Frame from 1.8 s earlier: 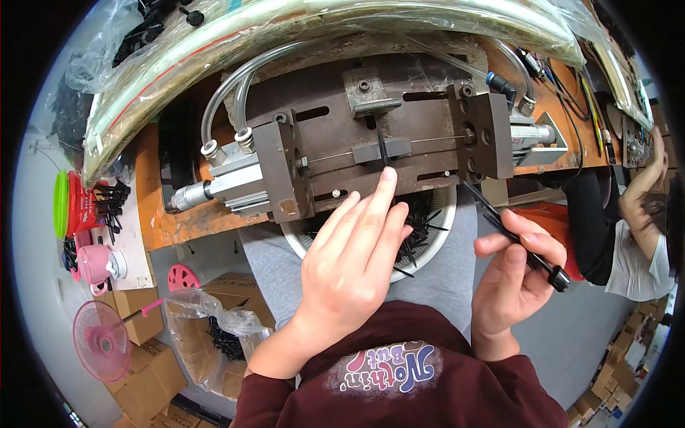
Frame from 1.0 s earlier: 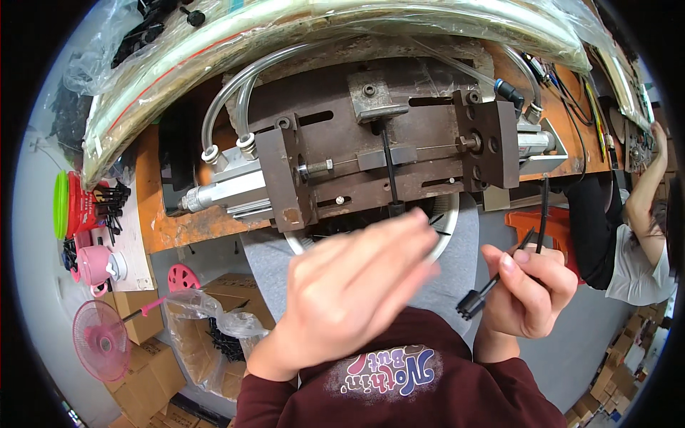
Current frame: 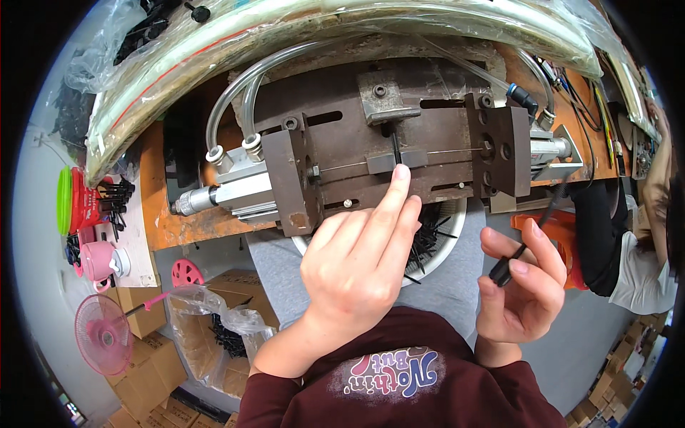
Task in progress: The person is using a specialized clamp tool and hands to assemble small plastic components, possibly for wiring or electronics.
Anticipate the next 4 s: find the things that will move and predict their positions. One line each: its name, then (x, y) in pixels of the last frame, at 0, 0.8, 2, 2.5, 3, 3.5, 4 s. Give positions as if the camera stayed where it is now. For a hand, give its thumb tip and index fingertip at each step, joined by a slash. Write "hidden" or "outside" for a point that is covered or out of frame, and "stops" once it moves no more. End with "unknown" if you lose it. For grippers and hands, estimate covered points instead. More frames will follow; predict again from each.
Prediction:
black plastic stem part: (528, 236) (411, 202) hidden hidden hidden hidden hidden
left hand: (407, 229)/(409, 205) (390, 296)/(400, 274) (419, 295)/(429, 268) (420, 290)/(431, 268) (410, 291)/(426, 275) (393, 294)/(406, 272) (396, 297)/(411, 277)
right hand: (468, 277)/(508, 265) (429, 251)/(431, 230) unknown

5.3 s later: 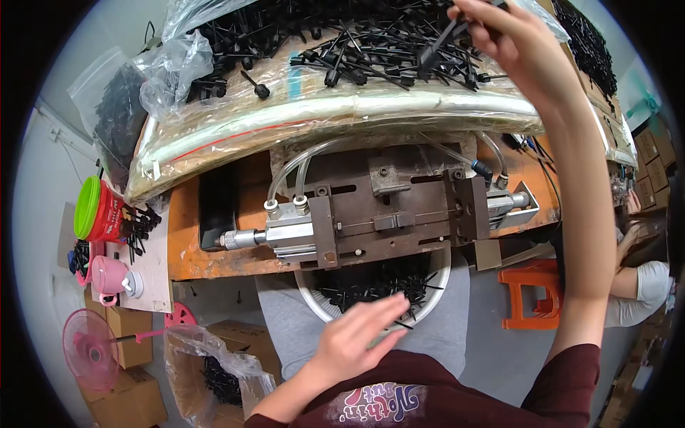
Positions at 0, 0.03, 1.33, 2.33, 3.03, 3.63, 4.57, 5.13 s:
bunch of black plastic stem parts: (447, 37) (448, 57) (478, 251) (423, 270) (492, 267) (448, 258) (391, 214) hidden
left hand: (397, 331)/(401, 301) (397, 325)/(396, 292) (398, 276)/(399, 255) (410, 299)/(418, 282) (403, 271)/(402, 253) (403, 273)/(402, 255) (392, 347)/(389, 331) (339, 315)/(336, 309)
right hand: (460, 16)/(450, 12) (464, 28)/(451, 21) (485, 268)/(483, 234) (421, 289)/(421, 257) (487, 334)/(484, 267) (430, 299)/(444, 274) (404, 282)/(399, 260) (367, 333)/(371, 323)

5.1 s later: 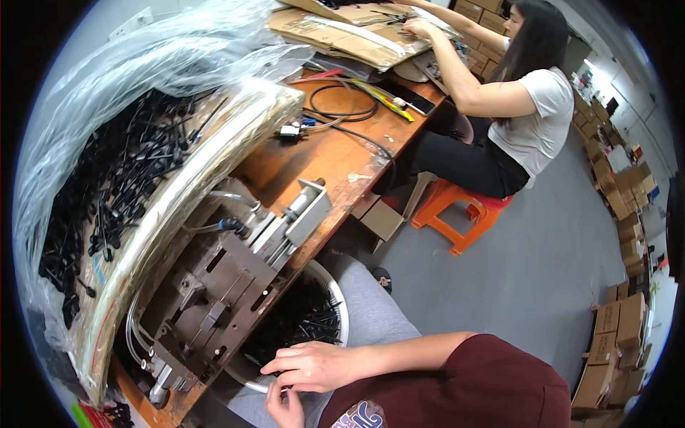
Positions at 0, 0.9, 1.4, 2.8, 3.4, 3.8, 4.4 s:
left hand: (287, 383)/(282, 380) (299, 390)/(311, 375) (304, 388)/(317, 376) (307, 382)/(325, 383) (305, 384)/(325, 386) (309, 389)/(331, 390) (306, 385)/(335, 383)
right hand: (296, 391)/(289, 384) (324, 365)/(311, 355) (314, 359)/(298, 356) (296, 354)/(292, 355) (293, 356)/(288, 355) (289, 356)/(284, 364) (295, 359)/(291, 361)

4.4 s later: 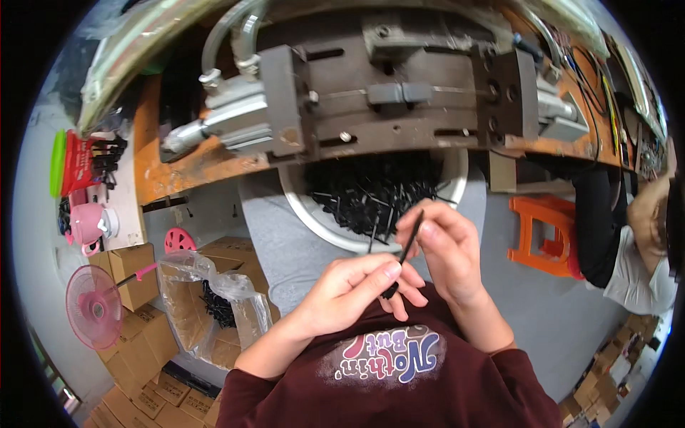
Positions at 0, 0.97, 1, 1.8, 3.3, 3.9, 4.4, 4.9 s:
right hand: (418, 228)/(408, 225) (415, 235)/(407, 230) (412, 238)/(404, 232) (414, 236)/(416, 222) (459, 185)/(471, 142) outside outside unknown

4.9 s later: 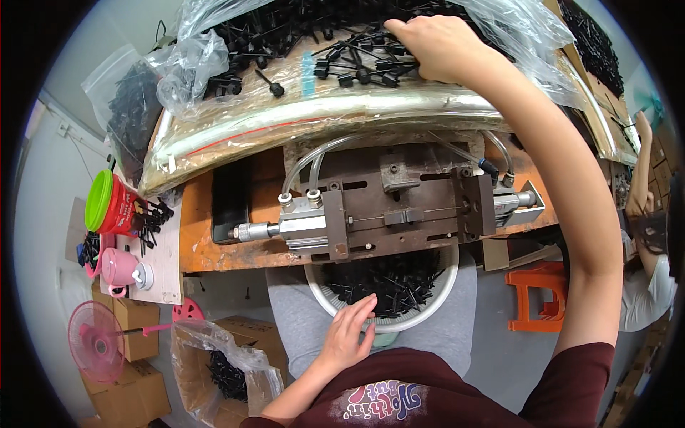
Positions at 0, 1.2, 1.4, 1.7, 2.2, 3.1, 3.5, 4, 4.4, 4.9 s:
bunch of black plastic stem parts: hidden hidden hidden (441, 16) (446, 19) (463, 214) (437, 257) (521, 224) (501, 258) (477, 286)
black plastic stem part: hidden hidden hidden hidden hidden hidden hidden (407, 225) (402, 206) (402, 207)
left hand: (371, 326)/(374, 299) (382, 328)/(392, 306) (383, 329)/(394, 308) (384, 329)/(396, 307) (388, 333)/(396, 309) (405, 296)/(380, 243) (418, 325)/(426, 303) (414, 293)/(416, 272) (410, 266)/(410, 249) (412, 270)/(411, 251)
right hand: (431, 62)/(400, 31) (442, 47)/(418, 26) (442, 53)/(428, 41) (440, 35)/(438, 18) (446, 34)/(444, 20) (458, 212)/(450, 205) (429, 258)/(419, 251) (522, 221)/(513, 210) (497, 262)/(496, 245) (456, 275)/(465, 262)

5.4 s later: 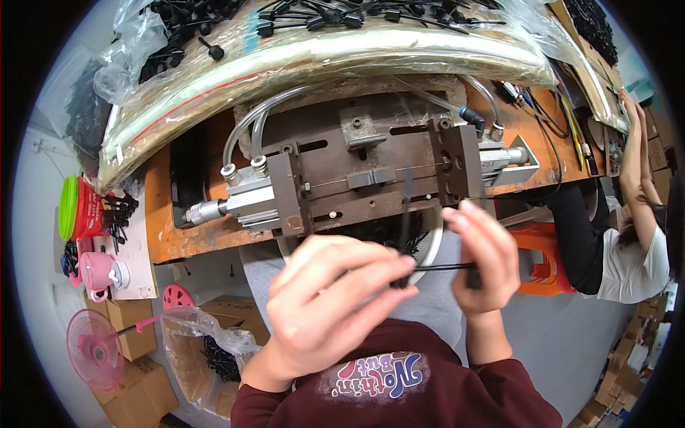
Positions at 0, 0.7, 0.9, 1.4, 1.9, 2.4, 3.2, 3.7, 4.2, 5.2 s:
bunch of black plastic stem parts: (466, 267) (484, 260) (484, 260) (460, 264) (430, 257) (499, 238) (419, 235) (416, 260) (423, 266) (416, 274)
black plastic stem part: (405, 230) (372, 166) (371, 167) (374, 187) hidden hidden hidden hidden hidden hidden
black plastic stem part: hidden hidden hidden hidden (403, 230) (372, 170) hidden hidden hidden hidden
left hand: (404, 289)/(404, 261) (386, 233)/(382, 215) (385, 234)/(381, 215) (396, 272)/(398, 246) (402, 295)/(398, 269) (382, 237)/(384, 215) (415, 293)/(424, 279) (402, 320)/(409, 299) (400, 335)/(399, 315) (397, 330)/(397, 312)
right hand: (460, 237)/(458, 215) (481, 236)/(471, 212) (481, 237)/(472, 212) (463, 239)/(463, 206) (451, 233)/(447, 197) (493, 249)/(466, 269) (421, 247)/(386, 249) (433, 226)/(407, 231) (443, 224)/(426, 234) (428, 241)/(415, 248)

